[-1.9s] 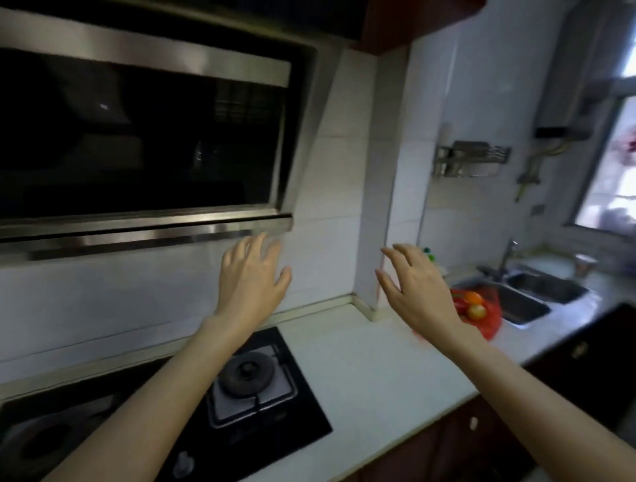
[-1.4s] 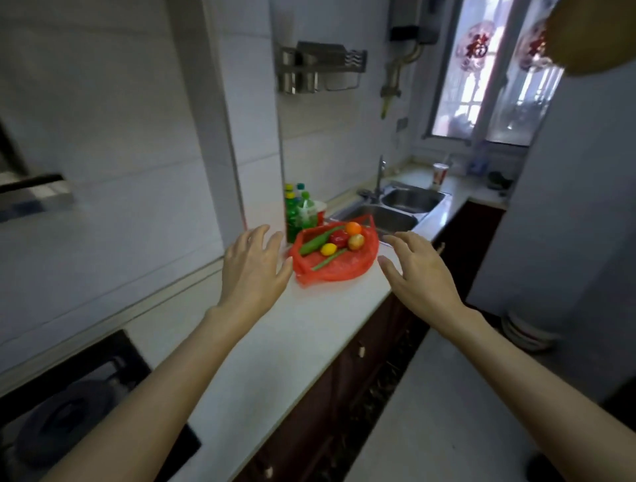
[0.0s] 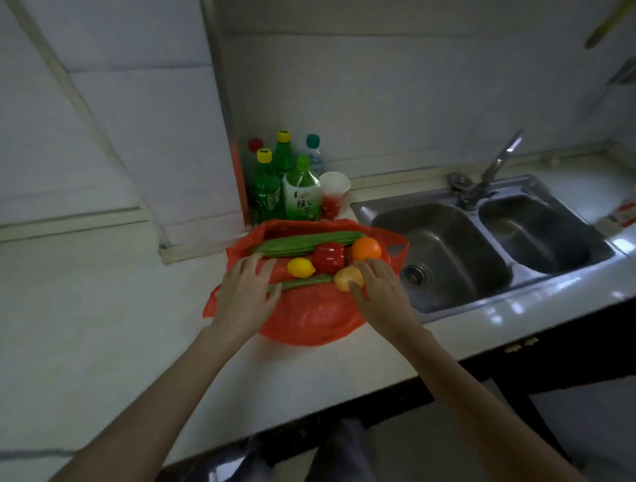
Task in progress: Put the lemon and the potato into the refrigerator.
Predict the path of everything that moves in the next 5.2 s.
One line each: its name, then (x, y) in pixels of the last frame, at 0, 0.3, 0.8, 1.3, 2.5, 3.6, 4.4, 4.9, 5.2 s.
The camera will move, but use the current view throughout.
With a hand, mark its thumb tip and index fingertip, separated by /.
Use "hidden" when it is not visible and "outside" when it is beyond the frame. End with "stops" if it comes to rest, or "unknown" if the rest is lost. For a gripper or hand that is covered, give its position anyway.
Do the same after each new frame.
yellow lemon: (301, 267) (301, 267) (301, 267) (303, 268) (88, 477) hidden hidden hidden hidden
tan potato: (349, 279) (349, 279) (348, 279) (351, 271) (220, 323) hidden hidden hidden hidden
left hand: (276, 286)/(270, 264) (307, 279)/(291, 265) (308, 279)/(298, 259) (306, 277)/(300, 251) (124, 470)/(53, 478) unknown
right hand: (350, 280)/(355, 261) (357, 279)/(355, 260) (354, 294)/(347, 269) (349, 285)/(350, 258) (238, 339)/(206, 309) unknown

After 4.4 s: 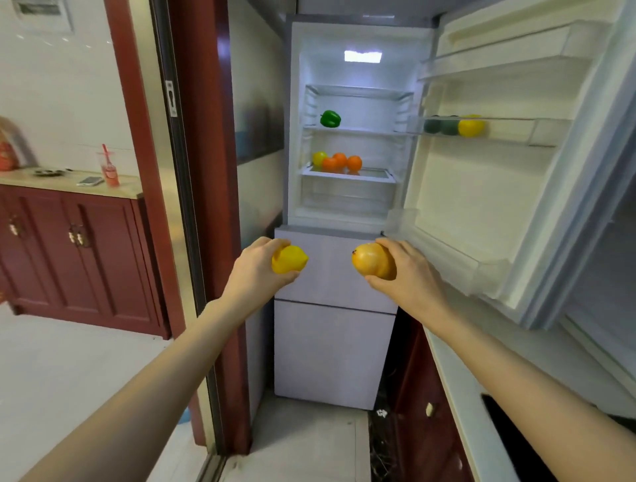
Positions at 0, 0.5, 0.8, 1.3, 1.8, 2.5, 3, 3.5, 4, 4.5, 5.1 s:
yellow lemon: (290, 259) (300, 189) (317, 155) (323, 127) (327, 115) (327, 111) (328, 112) (331, 115) (342, 121) (354, 146) (457, 106)
tan potato: (373, 260) (352, 192) (355, 158) (350, 118) (354, 111) (351, 120) stops
left hand: (299, 272)/(290, 243) (304, 195)/(301, 179) (323, 161)/(318, 148) (328, 133)/(324, 118) (329, 120)/(325, 107) (329, 115)/(326, 105) (331, 116)/(328, 105) (332, 119)/(330, 108) (344, 125)/(341, 112) (354, 150)/(352, 138) (454, 117)/(463, 93)
right hand: (367, 275)/(377, 240) (347, 199)/(356, 176) (351, 167)/(358, 147) (348, 126)/(355, 107) (351, 117)/(356, 104) (351, 124)/(350, 114) (348, 124)/(350, 111) (354, 119)/(359, 110) (372, 123)/(377, 114) (381, 141)/(385, 131) (484, 135)/(498, 117)

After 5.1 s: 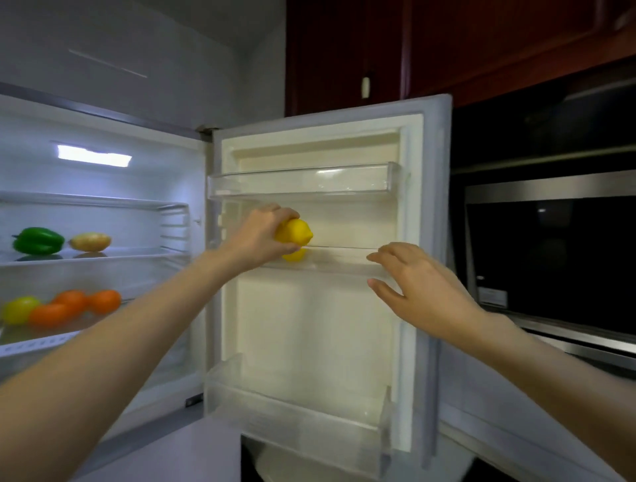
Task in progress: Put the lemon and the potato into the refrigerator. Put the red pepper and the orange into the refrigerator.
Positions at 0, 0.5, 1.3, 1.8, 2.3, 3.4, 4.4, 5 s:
yellow lemon: (295, 234) (331, 242) (328, 253) stops
left hand: (298, 248)/(297, 218) (331, 249)/(340, 233) (340, 250)/(338, 234) (631, 398)/(598, 355) unknown
right hand: (369, 277)/(367, 251) (387, 261)/(386, 237) (422, 287)/(434, 269) outside unknown

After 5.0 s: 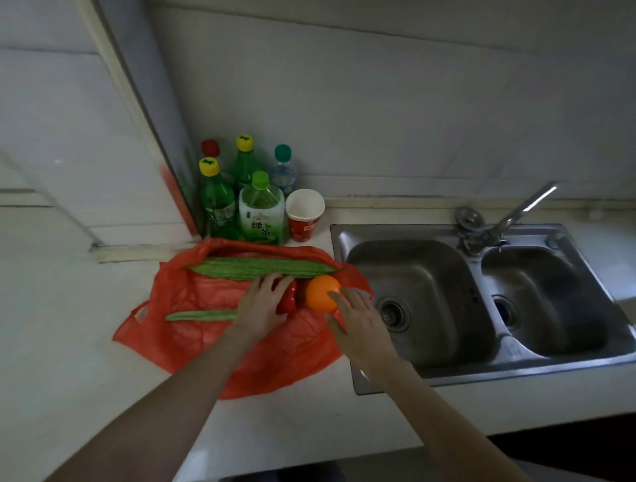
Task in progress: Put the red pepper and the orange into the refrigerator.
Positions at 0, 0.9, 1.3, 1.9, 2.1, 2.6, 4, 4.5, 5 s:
red bell pepper: (284, 295) (186, 326) (11, 402) hidden hidden hidden hidden hidden hidden
orange: (323, 293) (311, 289) (175, 302) hidden hidden hidden hidden hidden hidden
left hand: (284, 318)/(288, 279) (200, 342)/(178, 301) (45, 413)/outside unknown
right hand: (326, 313)/(329, 290) (306, 302)/(306, 272) (173, 332)/(158, 278) unknown

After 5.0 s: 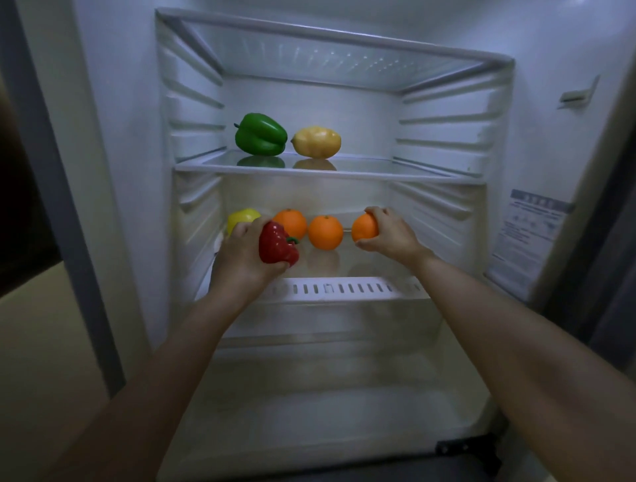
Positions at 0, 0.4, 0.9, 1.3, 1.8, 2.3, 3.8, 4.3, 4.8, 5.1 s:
red bell pepper: (277, 244) (278, 243) (285, 227) (332, 137) (377, 138) stops
left hand: (292, 263)/(273, 220) (289, 261)/(273, 217) (300, 251)/(279, 192) (356, 157)/(332, 100) (393, 144)/(386, 109) (382, 139)/(368, 125) (342, 312)/(318, 268) outside/(311, 414) unknown
right hand: (357, 241)/(367, 209) (356, 242)/(367, 211) (368, 221)/(376, 211) (391, 192)/(389, 186) (427, 188)/(434, 166) (433, 188)/(441, 168) (475, 310)/(481, 258) outside unknown

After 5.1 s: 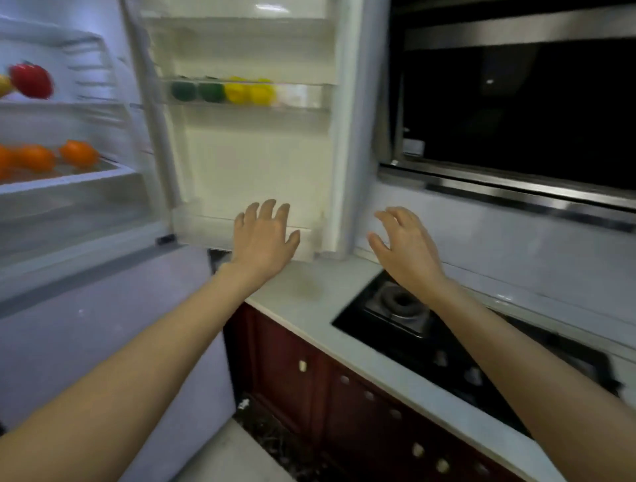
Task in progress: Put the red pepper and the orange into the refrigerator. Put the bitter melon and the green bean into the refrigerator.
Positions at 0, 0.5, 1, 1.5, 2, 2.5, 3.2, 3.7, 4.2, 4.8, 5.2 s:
left hand: (296, 230)/(284, 203) outside outside outside outside outside outside outside outside outside outside
right hand: (372, 231)/(379, 212) outside outside unknown

